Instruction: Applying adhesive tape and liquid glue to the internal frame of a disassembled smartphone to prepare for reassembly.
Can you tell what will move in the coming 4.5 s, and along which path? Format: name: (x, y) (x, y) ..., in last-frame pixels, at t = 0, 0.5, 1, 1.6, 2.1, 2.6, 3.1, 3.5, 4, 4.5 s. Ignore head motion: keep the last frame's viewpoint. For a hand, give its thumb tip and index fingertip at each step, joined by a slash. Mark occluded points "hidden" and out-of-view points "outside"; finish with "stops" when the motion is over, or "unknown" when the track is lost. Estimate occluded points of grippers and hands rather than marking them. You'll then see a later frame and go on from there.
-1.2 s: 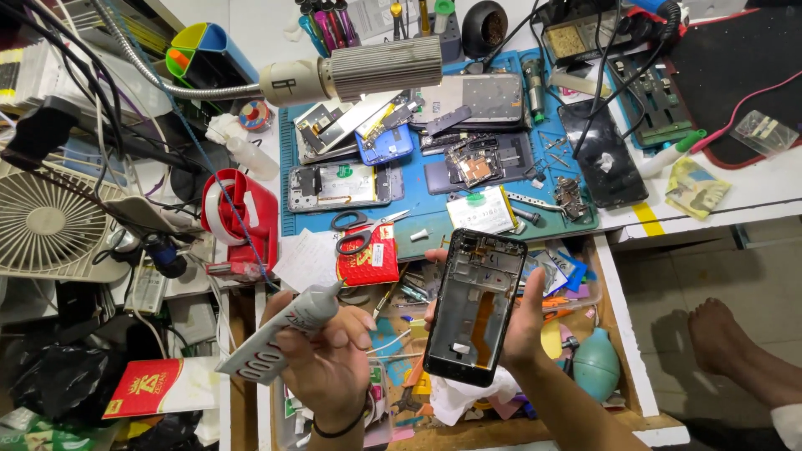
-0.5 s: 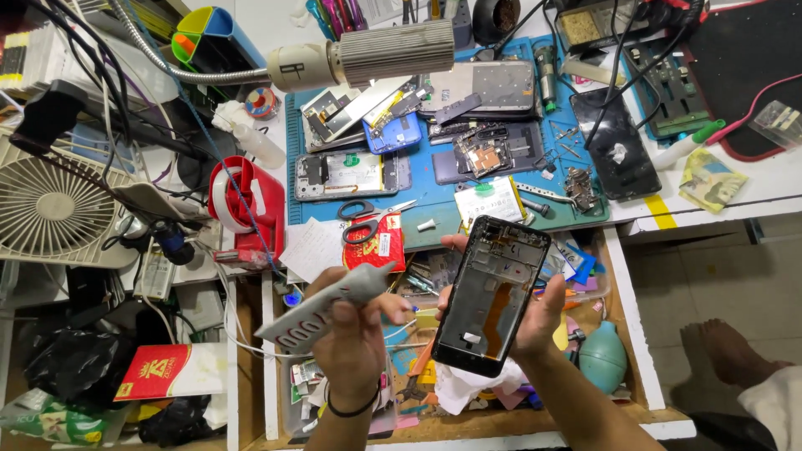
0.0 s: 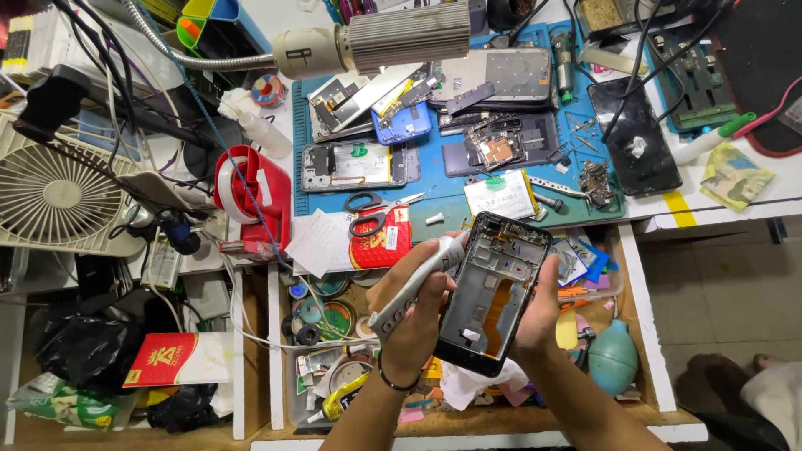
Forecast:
grey glue tube: (414, 287) (396, 273) (413, 290) (412, 295) (425, 286) (417, 267) (425, 279) (426, 284) stops
black smartphone frame: (493, 293) (490, 291) (499, 286) (503, 283) (495, 289) (492, 283) stops
left hand: (438, 280)/(434, 249) (428, 262)/(420, 229) (446, 279)/(440, 249) (445, 283)/(437, 254) (454, 269)/(451, 247) (446, 254)/(447, 236) (452, 261)/(449, 244) stops

